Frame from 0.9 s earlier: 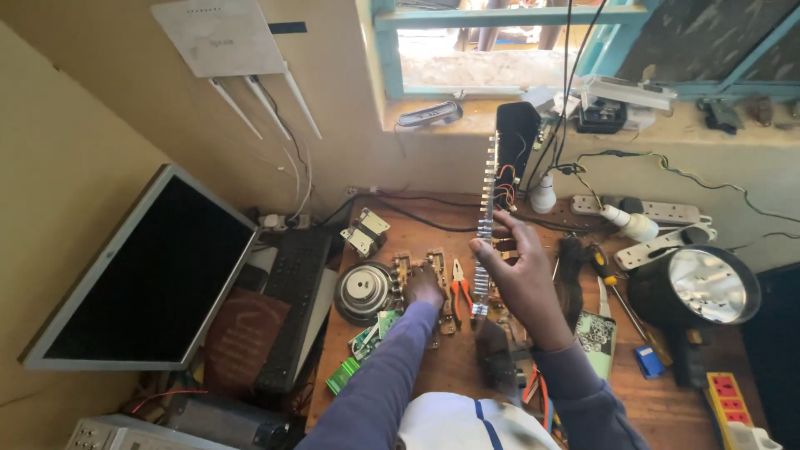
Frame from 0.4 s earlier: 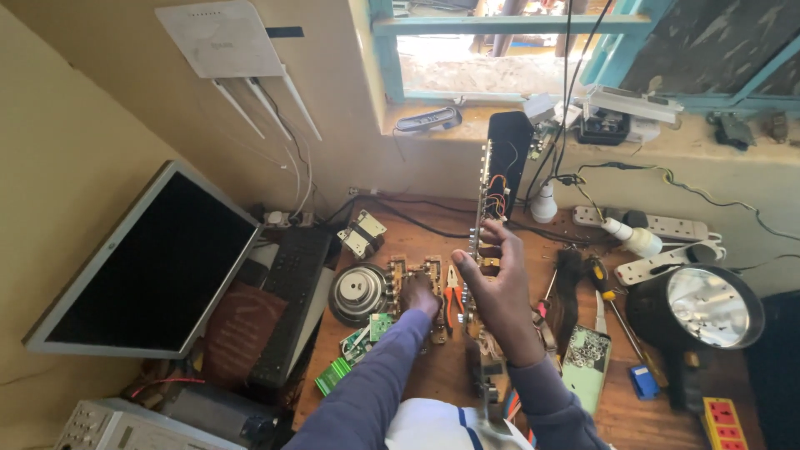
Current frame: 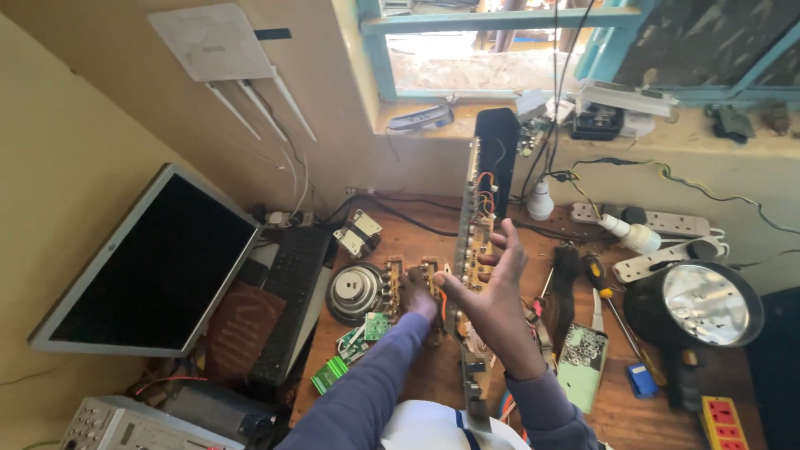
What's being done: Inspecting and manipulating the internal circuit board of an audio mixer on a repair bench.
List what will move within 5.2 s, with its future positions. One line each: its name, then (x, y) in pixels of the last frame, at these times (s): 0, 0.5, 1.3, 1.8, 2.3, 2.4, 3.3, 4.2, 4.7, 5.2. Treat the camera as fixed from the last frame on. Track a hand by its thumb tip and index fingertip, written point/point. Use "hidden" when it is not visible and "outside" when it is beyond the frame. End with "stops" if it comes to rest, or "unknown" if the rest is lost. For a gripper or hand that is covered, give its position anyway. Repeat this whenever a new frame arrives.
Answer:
tan circuit board with potentiometers: (429, 295) (417, 279) (454, 215) (505, 246) (489, 279) (491, 277) (488, 272) stops
left hand: (436, 294)/(414, 273) (419, 268)/(408, 260) (445, 200)/(459, 185) (444, 213)/(455, 199) (472, 234)/(471, 215) (473, 235)/(474, 218) (477, 251)/(476, 228) stops
right hand: (434, 277)/(513, 224) (433, 297)/(499, 222) (464, 214)/(468, 203) (518, 239)/(509, 227) (502, 269)/(496, 263) (499, 267)/(498, 261) (499, 266)/(497, 257) (498, 270)/(499, 261) (500, 264)/(501, 257) (497, 264)/(498, 255)

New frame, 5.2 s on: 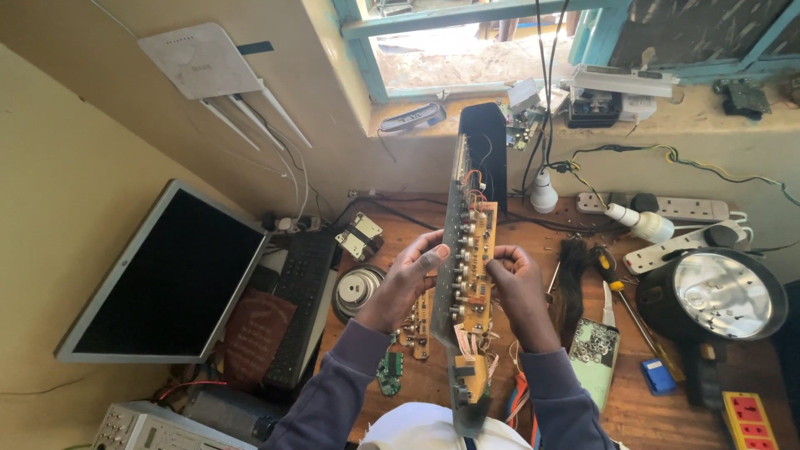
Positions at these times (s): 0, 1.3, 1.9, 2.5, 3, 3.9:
dark metal mixer panel: (451, 265) (455, 256) (469, 255) (472, 241) (459, 245) (475, 258)
tan circuit board with potentiometers: (478, 266) (481, 265) (487, 259) (489, 247) (485, 258) hidden
left hand: (448, 250)/(455, 230) (481, 329)/(439, 243) (496, 336)/(448, 255) (499, 330)/(453, 251) (481, 333)/(435, 289) (427, 344)/(427, 295)
right hand: (486, 263)/(488, 254) (486, 271)/(486, 257) (498, 257)/(499, 245) (500, 243)/(499, 232) (498, 259)/(492, 251) (530, 300)/(520, 298)

